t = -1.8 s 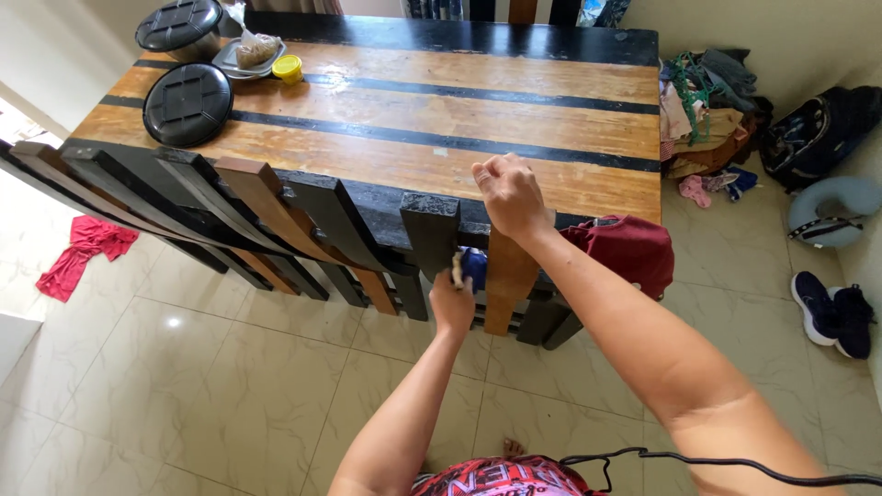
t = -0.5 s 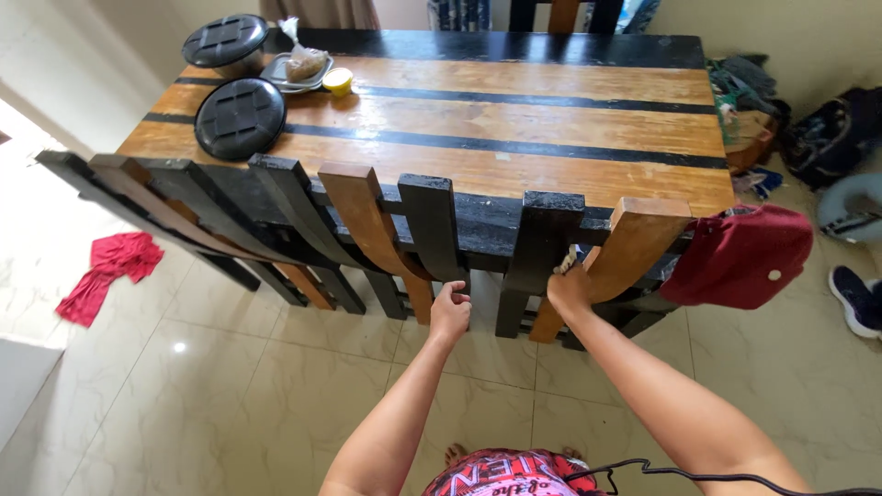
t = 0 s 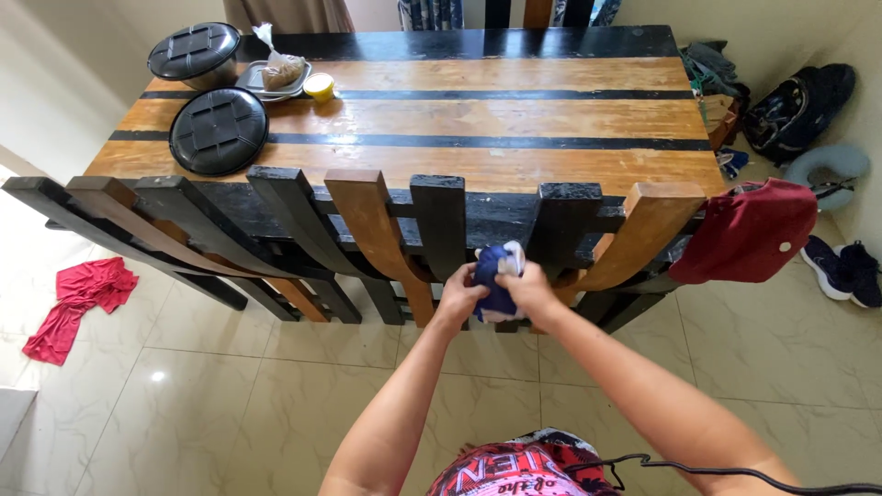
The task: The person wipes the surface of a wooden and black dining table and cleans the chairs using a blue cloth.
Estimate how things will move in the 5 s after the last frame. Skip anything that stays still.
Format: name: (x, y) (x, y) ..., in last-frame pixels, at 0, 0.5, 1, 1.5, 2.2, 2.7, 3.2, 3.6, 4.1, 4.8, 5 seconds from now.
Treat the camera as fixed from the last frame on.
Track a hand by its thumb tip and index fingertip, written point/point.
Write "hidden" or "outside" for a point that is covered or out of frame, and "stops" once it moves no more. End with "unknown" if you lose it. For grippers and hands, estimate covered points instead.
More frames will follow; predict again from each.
blue and white cloth: (498, 280) (514, 183) (508, 256) (523, 198) (511, 226) (516, 234) (497, 241) (484, 194) (503, 218) (430, 184) (431, 182)
left hand: (485, 290)/(484, 265) (512, 212)/(503, 186) (507, 279)/(515, 259) (521, 220)/(526, 199) (508, 250)/(514, 231) (515, 257)/(516, 231) (486, 230)/(495, 224) (433, 152)/(438, 129) (419, 177)/(417, 176) (398, 180)/(401, 179) (396, 175)/(397, 164)
right hand: (499, 277)/(497, 268) (561, 206)/(558, 191) (555, 207)/(551, 189) (555, 194)/(557, 198) (543, 186)/(562, 201) (547, 182)/(562, 198) (482, 216)/(503, 164) (486, 213)/(488, 187) (492, 225)/(496, 217) (406, 203)/(410, 176) (428, 199)/(438, 173)

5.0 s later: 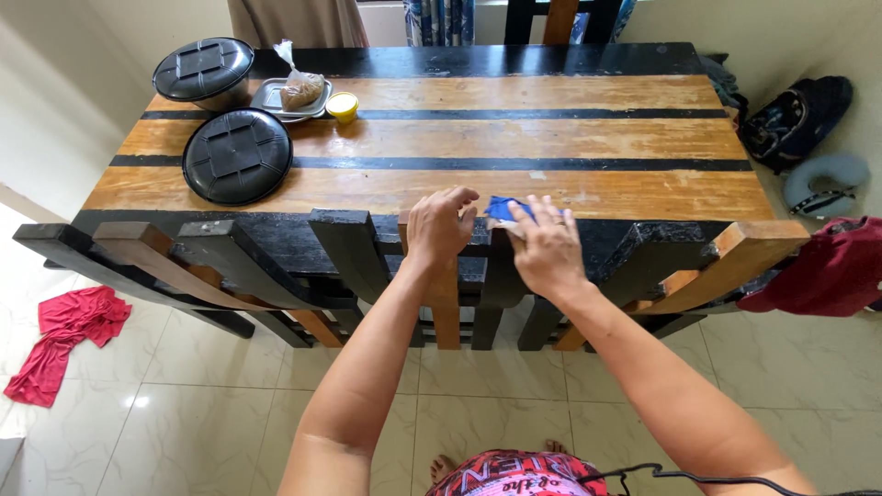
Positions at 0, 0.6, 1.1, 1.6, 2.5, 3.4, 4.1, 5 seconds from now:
blue and white cloth: (507, 212) (517, 211) (559, 263) (554, 200) (561, 201) (347, 213) (462, 187) (442, 209)
left hand: (473, 208)/(474, 196) (462, 210)/(464, 208) (463, 213)/(464, 213) (464, 211)/(469, 199) (465, 210)/(469, 188) (298, 227)/(295, 210) (405, 207)/(406, 178) (431, 215)/(437, 190)
right hand: (507, 232)/(513, 202) (525, 224)/(528, 200) (554, 257)/(543, 273) (566, 213)/(560, 245) (552, 222)/(558, 214) (315, 227)/(330, 198) (473, 191)/(478, 171) (489, 188)/(493, 187)

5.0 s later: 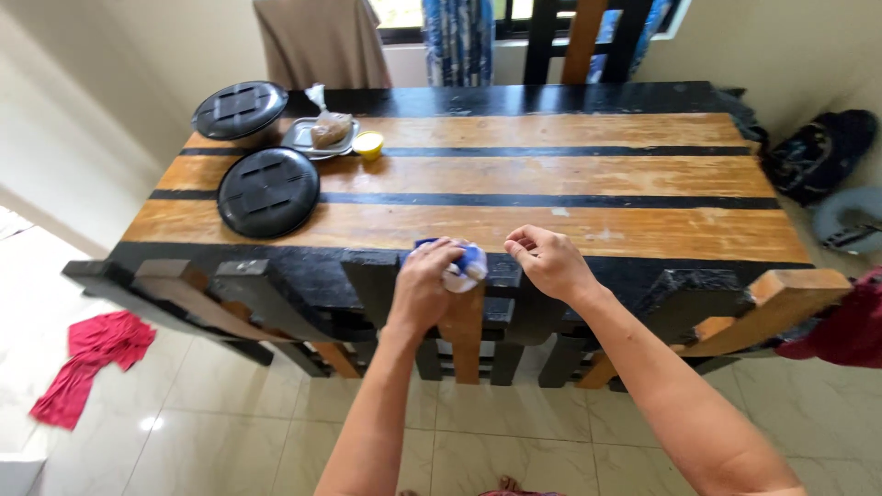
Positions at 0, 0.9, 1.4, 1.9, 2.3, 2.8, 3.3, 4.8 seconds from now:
blue and white cloth: (462, 265) (358, 271) (408, 351) (396, 298) (409, 338) (460, 332) (454, 295) (468, 329)
left hand: (451, 269)/(458, 247) (350, 282)/(355, 257) (402, 331)/(405, 329) (391, 282)/(385, 277) (400, 324)/(394, 317) (452, 317)/(450, 309) (445, 282)/(438, 277) (466, 318)/(467, 310)
right hand: (508, 244)/(511, 242) (432, 248)/(453, 263) (441, 254)/(459, 264) (439, 262)/(455, 267) (504, 251)/(515, 257) (511, 263)/(528, 274) (516, 267)/(533, 271) (520, 249)/(535, 257)

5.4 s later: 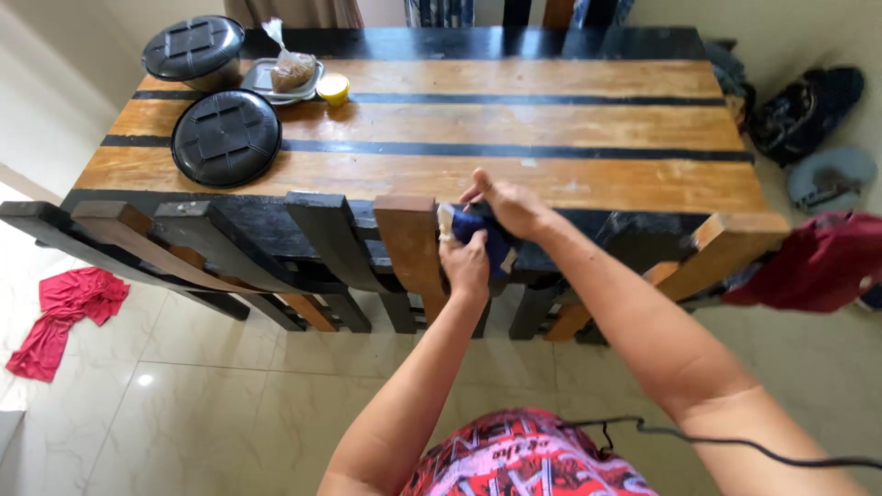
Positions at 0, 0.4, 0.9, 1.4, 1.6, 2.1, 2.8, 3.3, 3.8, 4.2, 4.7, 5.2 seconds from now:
blue and white cloth: (478, 238) (499, 280) (502, 248) (480, 273) (468, 270) (467, 257) (486, 283) (501, 253) (476, 274) (408, 233) (411, 270) (408, 223)
left hand: (482, 231)/(468, 214) (495, 270)/(479, 260) (503, 233)/(484, 212) (484, 268)/(476, 256) (470, 267)/(466, 264) (464, 264)/(466, 247) (471, 269)/(465, 272) (488, 236)/(480, 231) (466, 261)/(462, 261) (394, 224)/(386, 220) (407, 257)/(404, 251) (404, 217)/(400, 213)
right hand: (479, 172)/(465, 202) (485, 186)/(471, 214) (477, 190)/(472, 219) (456, 188)/(463, 221) (454, 181)/(458, 211) (473, 166)/(455, 204) (478, 180)/(468, 214) (476, 184)/(464, 216) (455, 200)/(476, 220) (460, 199)/(484, 211) stops

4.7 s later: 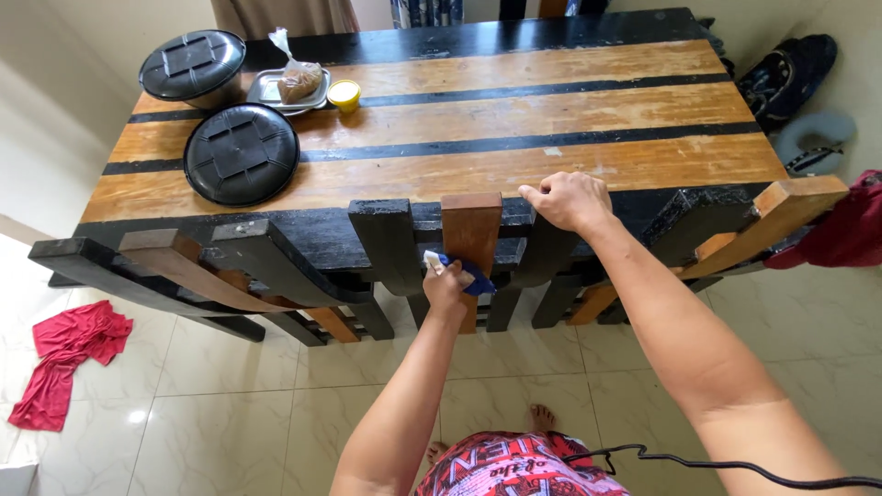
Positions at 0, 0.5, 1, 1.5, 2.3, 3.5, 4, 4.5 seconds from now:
blue and white cloth: (463, 273) (472, 225) (426, 288) (348, 201) (394, 265) (337, 293) (262, 243) (294, 281)
left hand: (458, 260)/(453, 254) (467, 219)/(462, 215) (406, 285)/(410, 286) (351, 216)/(341, 220) (402, 262)/(395, 263) (318, 287)/(315, 288) (272, 239)/(265, 233) (290, 278)/(289, 274)
right hand: (521, 189)/(542, 202) (523, 188)/(543, 201) (529, 189)/(547, 194) (514, 190)/(524, 193) (416, 193)/(444, 197) (392, 186)/(405, 182) (275, 229)/(267, 211) (260, 224)/(261, 216)

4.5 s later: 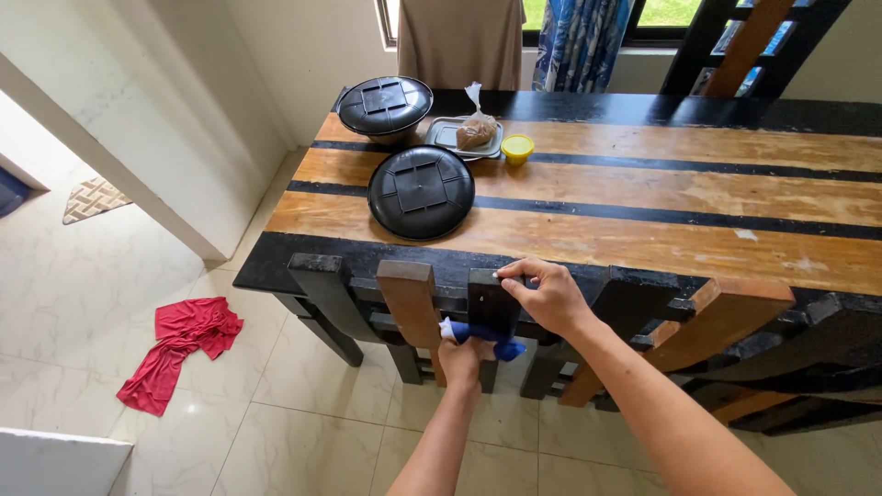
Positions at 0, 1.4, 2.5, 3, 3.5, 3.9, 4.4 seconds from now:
blue and white cloth: (484, 339) (494, 315) (407, 302) (408, 322) (432, 354) (414, 311) (419, 332)
left hand: (481, 335)/(477, 330) (493, 300)/(481, 295) (410, 291)/(395, 277) (414, 315)/(409, 307) (429, 350)/(425, 347) (412, 297)/(407, 290) (417, 326)/(414, 322)
right hand: (506, 282)/(502, 274) (509, 285)/(499, 277) (450, 261)/(456, 260) (437, 267)/(453, 268) (441, 268)/(451, 270) (437, 270)/(450, 271) (426, 266)/(445, 277)

